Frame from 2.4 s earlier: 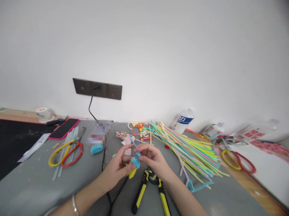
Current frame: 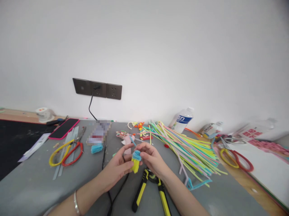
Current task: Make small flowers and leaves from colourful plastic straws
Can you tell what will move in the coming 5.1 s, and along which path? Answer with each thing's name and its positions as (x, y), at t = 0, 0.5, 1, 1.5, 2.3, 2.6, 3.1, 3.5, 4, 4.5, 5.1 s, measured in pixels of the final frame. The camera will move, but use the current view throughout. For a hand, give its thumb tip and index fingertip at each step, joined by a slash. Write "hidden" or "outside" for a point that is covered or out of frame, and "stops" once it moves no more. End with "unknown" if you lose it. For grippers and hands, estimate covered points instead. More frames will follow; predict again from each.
yellow and blue pipe-cleaner craft piece: (136, 163) (134, 162) (130, 159) (134, 161) (134, 161) (131, 157) (122, 145) (118, 140) (120, 141) (121, 141) (122, 143)
small blue pipe-cleaner coil: (138, 152) (137, 152) (141, 147) (137, 152) (138, 152) (145, 144) (143, 149) (141, 150) hidden hidden hidden
short blue pipe-cleaner strip: (133, 141) (133, 141) (133, 141) (133, 141) (133, 141) (133, 141) (133, 141) (133, 141) (135, 148) (157, 139) (156, 147)
left hand: (136, 162)/(136, 145) (135, 157)/(135, 146) (135, 156)/(137, 152) (137, 161)/(136, 158) (137, 161)/(135, 159) (136, 160)/(133, 151) (125, 147)/(124, 142) (119, 141)/(117, 136) (121, 142)/(119, 138) (123, 143)/(120, 138) (124, 143)/(122, 138)
right hand: (140, 153)/(138, 150) (139, 154)/(137, 149) (142, 147)/(141, 144) (140, 154)/(138, 150) (140, 152)/(138, 147) (147, 144)/(145, 140) (145, 149)/(144, 147) (144, 149)/(142, 147) (142, 150)/(139, 147) (156, 140)/(156, 139) (145, 147)/(141, 146)

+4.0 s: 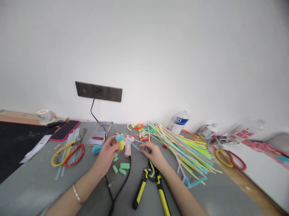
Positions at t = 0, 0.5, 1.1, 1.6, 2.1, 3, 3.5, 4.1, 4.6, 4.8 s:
pink hot glue gun: (128, 145) (128, 145) (128, 145) (128, 145) (127, 141) (148, 142) (144, 145) (145, 145) (142, 146) (142, 146)
short blue pipe-cleaner strip: (136, 147) (156, 139) (153, 146) stops
left hand: (122, 142)/(120, 138) (124, 143)/(121, 138) (125, 143)/(123, 139) (123, 143)/(120, 137) (119, 141)/(115, 137) (123, 146)/(123, 141) stops
right hand: (142, 150)/(139, 148) (155, 141)/(155, 140) (145, 148)/(141, 146) (143, 141)/(140, 140) (126, 146)/(129, 139) (149, 141)/(141, 145) (144, 144)/(136, 149) (144, 143)/(137, 147) (141, 146)/(135, 153) (141, 147)/(136, 153)

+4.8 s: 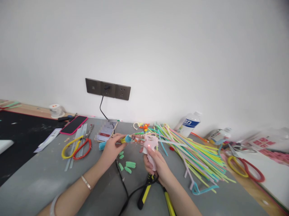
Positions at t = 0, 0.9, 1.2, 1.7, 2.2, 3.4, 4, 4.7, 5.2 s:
yellow and blue pipe-cleaner craft piece: (126, 139) (126, 139) (126, 139) (125, 139) (125, 139) (121, 133) (112, 130) (113, 131) (115, 131)
pink hot glue gun: (151, 146) (151, 146) (151, 146) (150, 146) (149, 146) (150, 138) (133, 137) (143, 131) (133, 139)
left hand: (126, 143)/(129, 138) (126, 142)/(128, 137) (125, 142)/(128, 137) (125, 142)/(128, 137) (125, 142)/(127, 137) (123, 136)/(120, 133) (116, 133)/(112, 131) (116, 133)/(113, 131) (118, 134)/(114, 131)
right hand: (148, 146)/(142, 153) (148, 146)/(143, 153) (148, 148)/(143, 154) (147, 149)/(142, 155) (147, 150)/(142, 156) (150, 142)/(146, 142) (137, 145)/(136, 137) (144, 137)/(142, 130) (140, 144)/(135, 137)

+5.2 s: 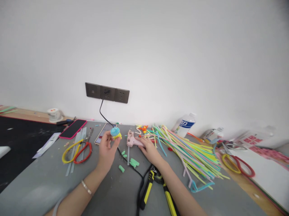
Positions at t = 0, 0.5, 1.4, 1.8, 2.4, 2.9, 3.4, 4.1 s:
yellow and blue pipe-cleaner craft piece: (116, 134) (118, 134) (133, 147) (137, 150) (137, 150) (136, 150) (135, 149) (133, 146)
small blue pipe-cleaner coil: (147, 153) (147, 153) (147, 148) (145, 148) (145, 149) (143, 148) (142, 149) (145, 149)
left hand: (119, 136)/(115, 134) (121, 137)/(117, 134) (134, 150)/(133, 148) (140, 153)/(139, 151) (139, 155)/(138, 150) (139, 154)/(139, 150) (138, 154)/(137, 151) (136, 150)/(135, 146)
right hand: (140, 146)/(135, 139) (148, 141)/(144, 140) (147, 148)/(145, 149) (146, 147)/(146, 148) (144, 144)/(141, 147) (143, 145)/(140, 147) (143, 146)/(140, 149) (145, 145)/(144, 148)

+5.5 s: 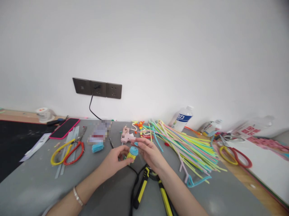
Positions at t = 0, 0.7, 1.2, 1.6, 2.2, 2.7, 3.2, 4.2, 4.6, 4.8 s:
yellow and blue pipe-cleaner craft piece: (133, 154) (127, 148) (128, 146) (131, 153) (133, 158) (134, 158) (135, 161) stops
small blue pipe-cleaner coil: (136, 144) (139, 141) (139, 141) (138, 142) (134, 148) (136, 149) (137, 152) (138, 147) (136, 152) (136, 153)
left hand: (134, 159)/(134, 155) (132, 152)/(131, 145) (131, 148)/(132, 149) (135, 156)/(135, 155) (137, 162)/(134, 162) (136, 163)/(135, 163) (137, 167)/(136, 166) (137, 167)/(136, 168) stops
right hand: (139, 143)/(137, 140) (141, 140)/(139, 137) (141, 140)/(140, 136) (140, 141)/(138, 138) (137, 143)/(136, 141) (138, 147)/(136, 145) (138, 151)/(137, 150) (138, 146)/(139, 148) (138, 150)/(137, 152) (138, 151)/(137, 153)

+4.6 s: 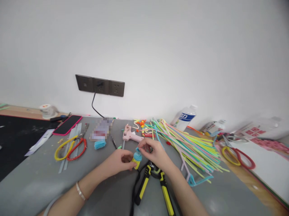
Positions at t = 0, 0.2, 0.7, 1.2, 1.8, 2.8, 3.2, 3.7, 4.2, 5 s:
yellow and blue pipe-cleaner craft piece: (137, 160) (137, 160) (137, 159) (137, 159) (137, 159) (136, 158) (136, 157) (136, 157) (136, 157) (135, 151)
left hand: (139, 165)/(138, 166) (139, 165)/(137, 166) (139, 164)/(137, 165) (138, 163)/(137, 164) (138, 163)/(136, 163) (138, 163)/(137, 163) (138, 162)/(137, 162) (139, 161)/(136, 162) (139, 162)/(136, 162) (136, 154)/(137, 155)
right hand: (140, 148)/(139, 150) (140, 149)/(139, 150) (139, 149)/(139, 152) (141, 148)/(139, 150) (138, 150)/(136, 150) (139, 150)/(138, 150) (138, 149)/(138, 150) (138, 150)/(137, 149) (138, 149)/(136, 150) (154, 133)/(149, 135)

